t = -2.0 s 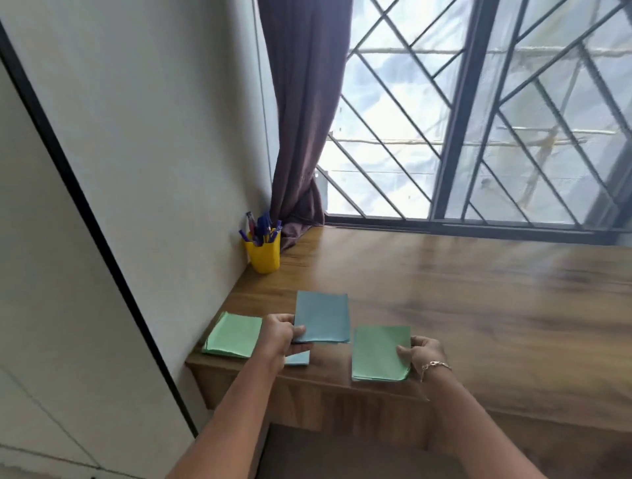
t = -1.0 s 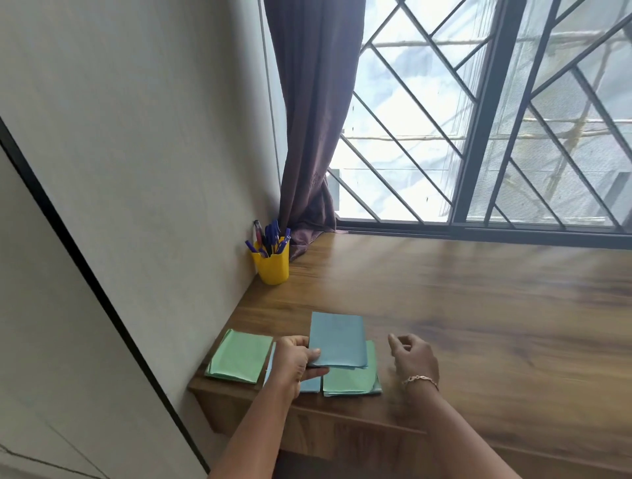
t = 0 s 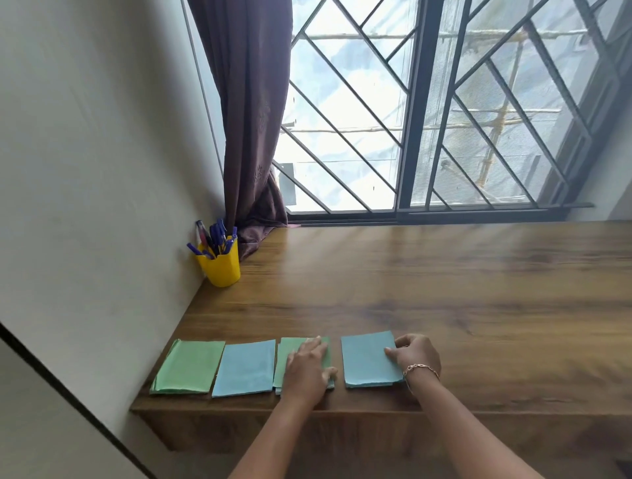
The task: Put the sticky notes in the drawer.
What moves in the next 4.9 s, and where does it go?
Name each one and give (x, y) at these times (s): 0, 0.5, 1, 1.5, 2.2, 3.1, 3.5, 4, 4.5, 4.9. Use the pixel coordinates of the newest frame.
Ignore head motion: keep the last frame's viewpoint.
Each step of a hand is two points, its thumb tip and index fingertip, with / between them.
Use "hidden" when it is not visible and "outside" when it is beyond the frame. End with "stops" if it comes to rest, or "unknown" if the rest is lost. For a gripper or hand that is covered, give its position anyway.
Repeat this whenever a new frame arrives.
left hand: (333, 359)/(324, 329) (340, 360)/(324, 332) outside/(455, 422) outside unknown
right hand: (387, 349)/(391, 345) (402, 350)/(413, 345) outside/(517, 446) outside unknown

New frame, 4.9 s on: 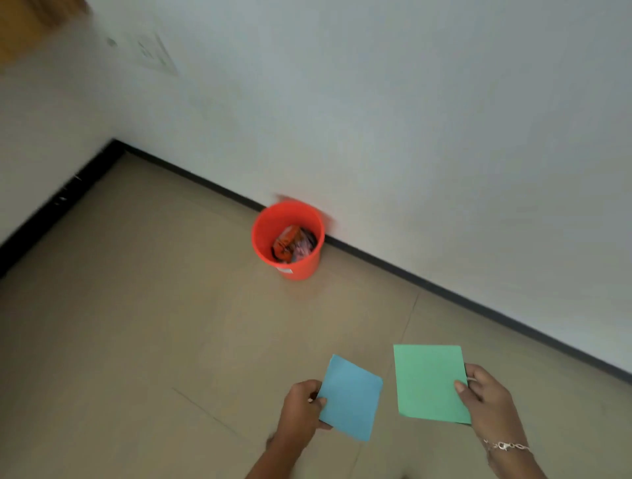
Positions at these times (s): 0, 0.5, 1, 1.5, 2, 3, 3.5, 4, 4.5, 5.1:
green sticky note pad: (432, 383) (331, 301) outside outside outside outside outside stops
blue sticky note pad: (350, 397) (142, 345) outside hidden hidden hidden outside outside outside outside
left hand: (313, 403)/(329, 400) (62, 406)/(72, 386) outside unknown
right hand: (455, 387)/(447, 376) (376, 295)/(365, 280) outside outside outside outside outside outside outside outside

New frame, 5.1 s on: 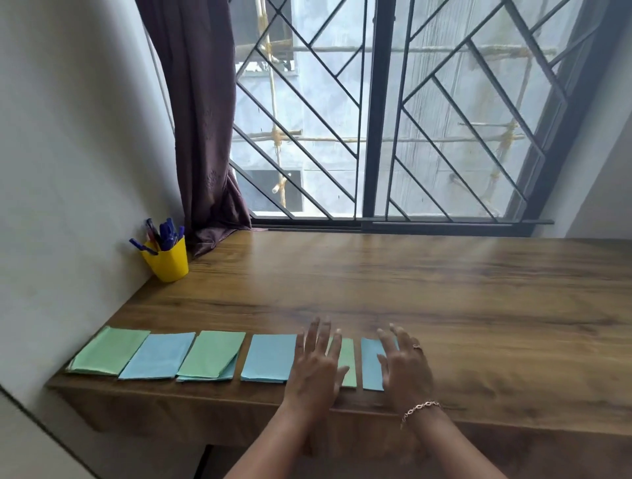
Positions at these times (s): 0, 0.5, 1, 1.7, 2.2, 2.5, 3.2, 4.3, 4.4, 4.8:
wooden desk drawer: (331, 435) (331, 435) (331, 435) (331, 435) (331, 435) (331, 435) (307, 454) outside outside (312, 461)
left hand: (347, 383)/(338, 342) (285, 354)/(270, 303) (251, 388)/(253, 332) (210, 452)/(219, 461) (171, 436)/(199, 448) (173, 434)/(215, 436) (157, 472)/(210, 469) outside outside outside
right hand: (379, 382)/(379, 348) (303, 333)/(318, 320) (277, 379)/(299, 349) (314, 441)/(296, 459) (351, 441)/(316, 455) (355, 441)/(321, 443) outside outside outside outside

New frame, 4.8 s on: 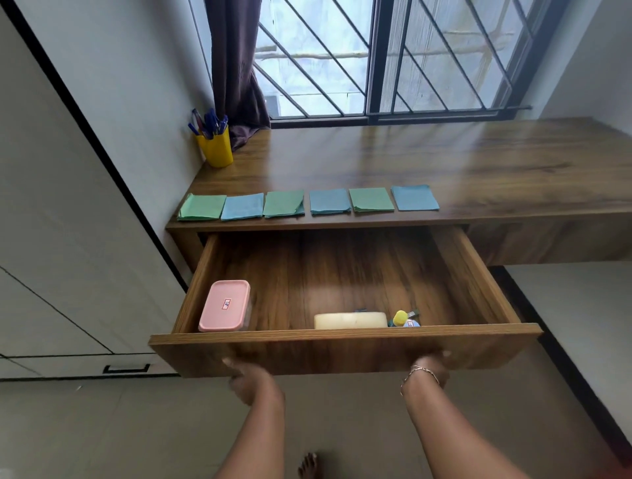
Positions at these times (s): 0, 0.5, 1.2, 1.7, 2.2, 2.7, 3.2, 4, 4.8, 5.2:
green sticky note pad: (202, 206) (202, 206) (202, 206) (202, 206) (202, 206) (202, 206) (204, 203) (202, 181) (272, 221) (238, 246)
blue sticky note pad: (243, 206) (243, 206) (243, 206) (243, 206) (243, 206) (243, 206) (241, 205) (245, 187) (322, 240) (295, 266)
left hand: (228, 359)/(244, 375) (295, 299)/(259, 292) (276, 255)/(246, 225) (263, 205)/(245, 206) (203, 198)/(197, 191) (206, 210)/(185, 192) (211, 212)/(181, 194) (197, 180)/(197, 175) (272, 234)/(269, 227) (227, 256)/(227, 257)
right hand: (442, 353)/(425, 368) (425, 310)/(460, 304) (325, 243)/(349, 215) (281, 206)/(316, 193) (261, 200)/(265, 180) (245, 217)/(247, 194) (244, 218)/(243, 191) (252, 175)/(240, 174) (325, 231)/(317, 229) (300, 259)/(294, 258)

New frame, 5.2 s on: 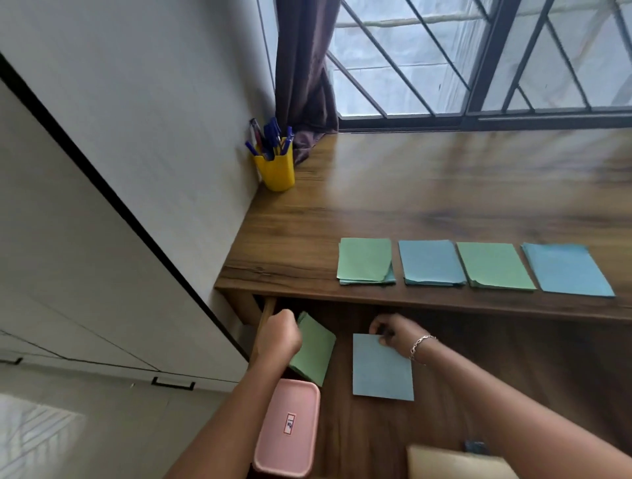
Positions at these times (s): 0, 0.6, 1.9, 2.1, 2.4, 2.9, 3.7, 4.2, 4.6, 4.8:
blue sticky note pad: (432, 263) (432, 263) (432, 263) (432, 263) (432, 263) (432, 263) (422, 260) (427, 269) (383, 344) (374, 355)
green and blue sticky note pad: (365, 261) (365, 261) (365, 261) (365, 261) (365, 261) (365, 261) (375, 262) (366, 269) (326, 330) (315, 347)
green sticky note pad: (310, 349) (319, 353) (312, 370) (312, 370) (312, 370) (312, 370) (312, 370) (312, 370) (312, 370) hidden
blue sticky note pad: (382, 366) (363, 360) stops
left hand: (287, 327)/(286, 325) (313, 365)/(325, 325) (341, 363)/(342, 315) (365, 310)/(364, 291) (355, 250)/(335, 243) (359, 265)/(329, 248) (356, 256)/(341, 241) (345, 265)/(342, 259) (304, 317)/(302, 315) (291, 330)/(290, 328)
right hand: (381, 337)/(371, 332) (364, 365)/(348, 333) (362, 398)/(357, 340) (380, 342)/(373, 319) (443, 259)/(435, 248) (423, 269)/(446, 248) (410, 263)/(442, 244) (436, 260)/(437, 253) (391, 337)/(398, 330) (384, 347)/(391, 338)

